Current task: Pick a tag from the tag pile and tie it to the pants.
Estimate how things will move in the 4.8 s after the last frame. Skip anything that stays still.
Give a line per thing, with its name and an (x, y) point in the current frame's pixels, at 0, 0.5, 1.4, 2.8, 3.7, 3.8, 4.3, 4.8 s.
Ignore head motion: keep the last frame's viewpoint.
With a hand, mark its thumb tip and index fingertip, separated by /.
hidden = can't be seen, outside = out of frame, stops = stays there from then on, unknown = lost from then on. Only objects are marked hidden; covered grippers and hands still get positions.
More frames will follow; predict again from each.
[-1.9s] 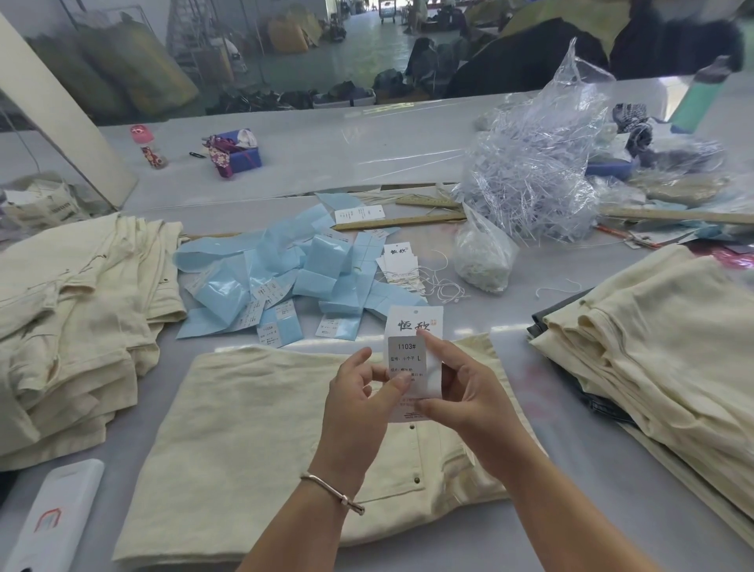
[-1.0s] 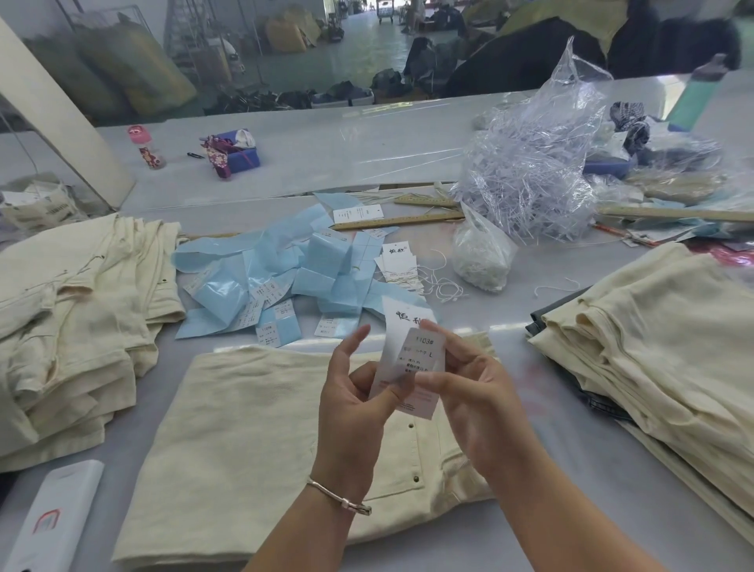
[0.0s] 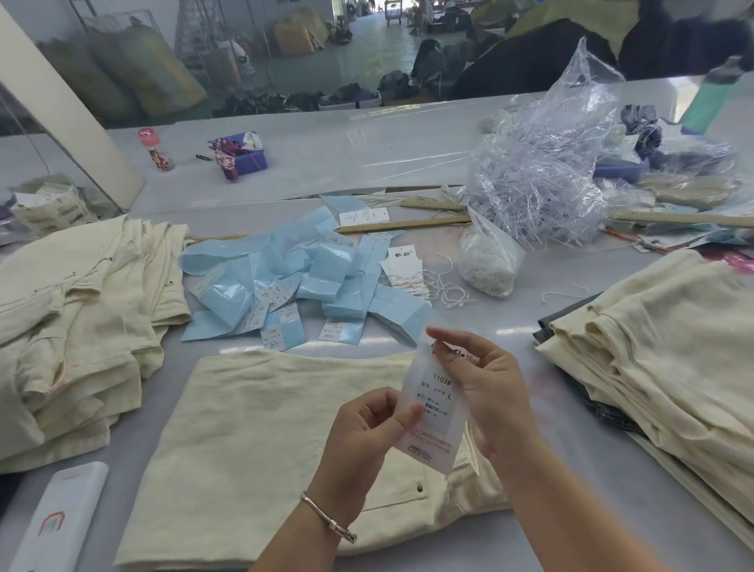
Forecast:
white hang tag with size sticker: (438, 401) (425, 368) (393, 336) (462, 467) (499, 496) (504, 498) (507, 493) (511, 495)
white tag string: hidden hidden (435, 272) hidden (524, 410) stops
left hand: (422, 406)/(423, 418) (421, 359)/(422, 356) (387, 321)/(390, 329) (452, 425)/(459, 427) (489, 461)/(487, 420) (494, 461)/(496, 422) (498, 458)/(498, 414) (509, 457)/(506, 411)
right hand: (432, 347)/(427, 333) (423, 344)/(416, 324) (435, 275)/(437, 275) (453, 436)/(436, 424) (497, 406)/(507, 416) (493, 408)/(501, 415) (492, 413)/(509, 424) (495, 412)/(511, 423)

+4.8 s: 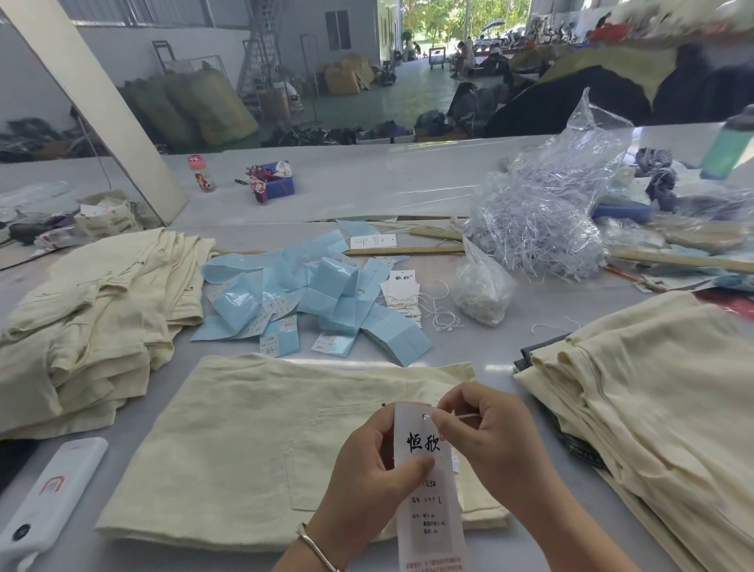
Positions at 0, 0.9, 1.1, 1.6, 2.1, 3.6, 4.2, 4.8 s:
white hang tag with size sticker: (428, 493) (483, 487) (494, 485) (490, 408) (489, 423) (487, 431) (485, 530) (486, 535)
white tag string: (451, 416) (454, 416) (462, 400) (449, 438) (426, 468) (451, 475) (447, 459) (448, 469)
left hand: (432, 458)/(437, 416) (452, 416)/(461, 404) (440, 406)/(454, 380) (423, 497)/(419, 498) (408, 474)/(412, 478) (429, 447)/(427, 438) (447, 451)/(451, 448) (451, 468)/(447, 447)
right hand: (430, 417)/(439, 427) (451, 426)/(440, 406) (470, 402)/(468, 409) (413, 465)/(416, 468) (424, 480)/(435, 500) (463, 453)/(468, 456) (449, 459)/(452, 445) (449, 465)/(445, 434)

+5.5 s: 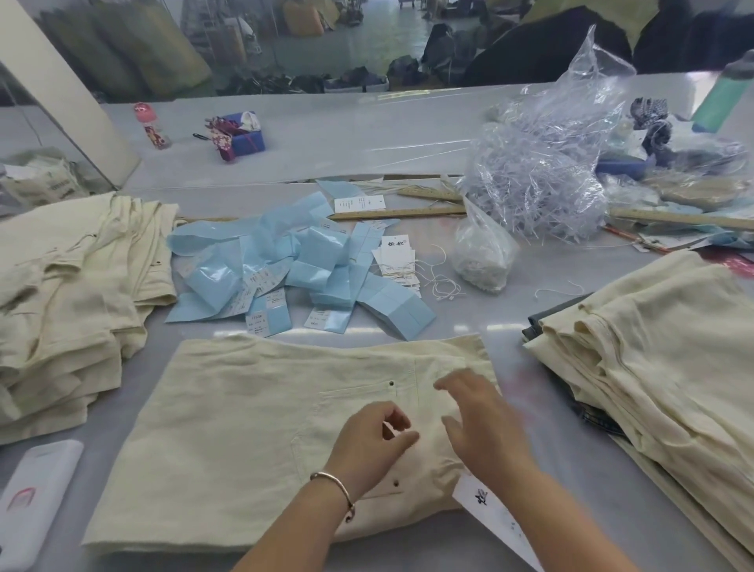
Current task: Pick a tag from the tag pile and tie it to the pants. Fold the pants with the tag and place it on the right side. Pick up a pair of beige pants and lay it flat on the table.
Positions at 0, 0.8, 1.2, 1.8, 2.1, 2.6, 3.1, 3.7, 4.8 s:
beige pants with riveted pocket: (309, 439) (328, 440) (356, 431) outside outside outside outside stops
beige pants with three pocket rivets: (59, 274) (59, 274) (59, 274) (59, 274) (59, 274) (59, 274) (59, 274) (59, 274) (66, 336)
left hand: (417, 431)/(409, 429) (191, 439)/(159, 423) (243, 359)/(234, 339) outside (726, 265)/(701, 226) (680, 374)/(677, 368) (118, 328)/(118, 328) (65, 281)/(35, 252) outside
right hand: (446, 414)/(432, 382) (323, 405)/(347, 371) (404, 379)/(442, 389) outside outside outside (342, 292)/(366, 304) (17, 290)/(42, 296) outside

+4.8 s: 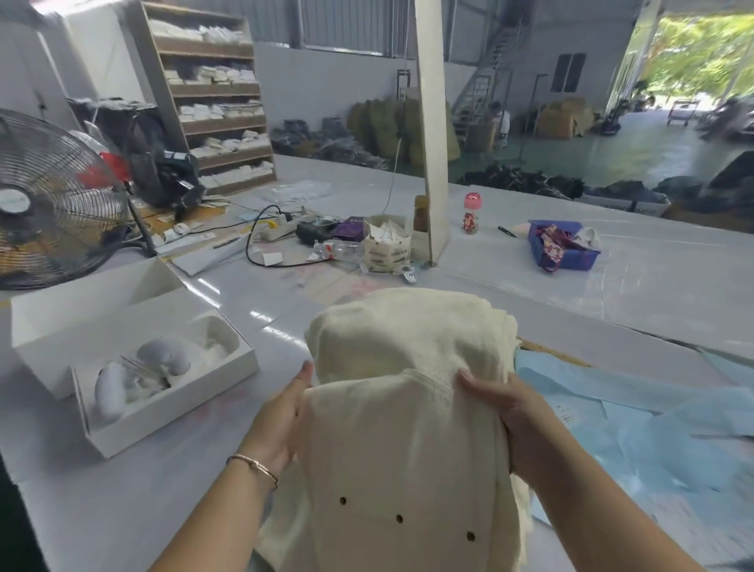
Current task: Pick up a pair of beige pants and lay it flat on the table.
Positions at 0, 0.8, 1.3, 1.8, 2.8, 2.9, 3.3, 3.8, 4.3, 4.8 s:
beige pants with three pocket rivets: (406, 454) (417, 440) (464, 444) outside hidden hidden hidden hidden outside outside
left hand: (317, 358)/(324, 395) (317, 329)/(339, 314) (497, 346)/(463, 230) unknown
right hand: (453, 376)/(438, 365) (558, 340)/(483, 352) outside unknown

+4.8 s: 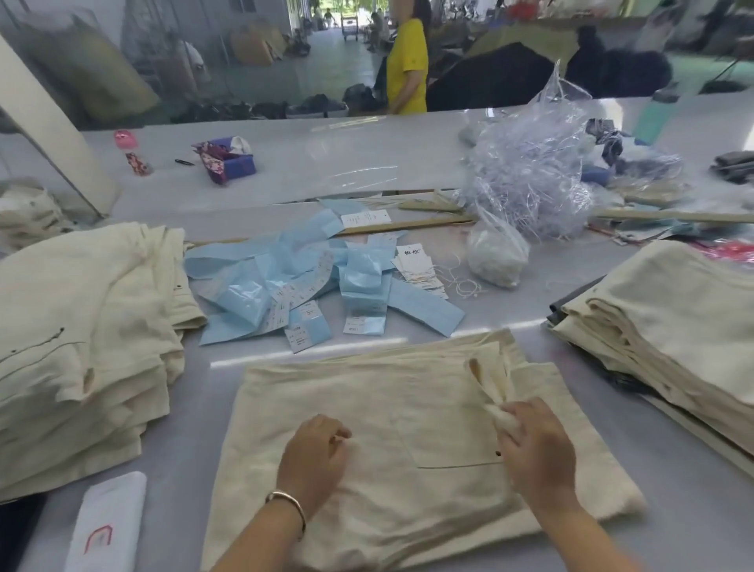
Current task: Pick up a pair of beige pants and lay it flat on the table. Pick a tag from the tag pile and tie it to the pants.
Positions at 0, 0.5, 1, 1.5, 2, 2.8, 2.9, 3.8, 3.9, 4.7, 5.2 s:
blue sticker backing strip: (242, 301) (242, 301) (242, 301) (242, 301) (242, 301) (242, 301) (242, 301) (227, 303) (227, 304) (236, 312) (229, 322)
small white size sticker: hidden hidden hidden hidden hidden hidden hidden (206, 284) (210, 283) (227, 266) (331, 279)
left hand: (338, 442)/(348, 443) (493, 427)/(500, 432) (499, 429)/(501, 421) (509, 428)/(506, 428) (511, 441)/(505, 433) (211, 320)/(211, 320) (217, 307)/(210, 311) (216, 297)/(196, 255) (219, 295)/(201, 254) (197, 284)/(204, 273) (330, 279)/(326, 280)
right hand: (510, 438)/(502, 415) (503, 425)/(513, 455) (501, 440)/(508, 421) (514, 437)/(504, 423) (509, 440)/(512, 428) (312, 326)/(324, 326) (293, 320)/(305, 322) (227, 281)/(218, 263) (220, 275)/(212, 266) (225, 281)/(231, 278) (348, 273)/(343, 276)

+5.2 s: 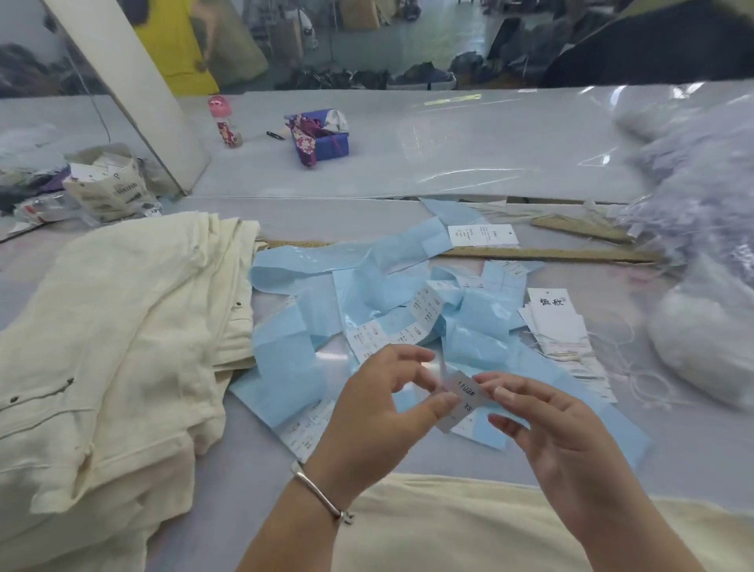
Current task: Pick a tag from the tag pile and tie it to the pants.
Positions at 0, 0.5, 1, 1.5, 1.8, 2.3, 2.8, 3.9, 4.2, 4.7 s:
small white size sticker: (459, 400) (584, 374) (542, 280) (551, 227) (578, 272) (687, 473) (605, 483) (587, 467) outside outside
translucent white hang tag: (551, 316) (551, 316) (547, 314) (613, 278) (666, 419) outside outside outside outside outside
left hand: (456, 397)/(449, 399) (575, 391)/(579, 381) (573, 331)/(549, 277) (603, 291)/(559, 233) (679, 364)/(572, 276) outside/(660, 453) outside/(626, 498) outside/(632, 493) outside outside
right hand: (499, 406)/(482, 397) (629, 340)/(624, 329) (546, 315)/(557, 292) (627, 255)/(636, 257) (665, 386)/(653, 361) outside outside outside outside outside

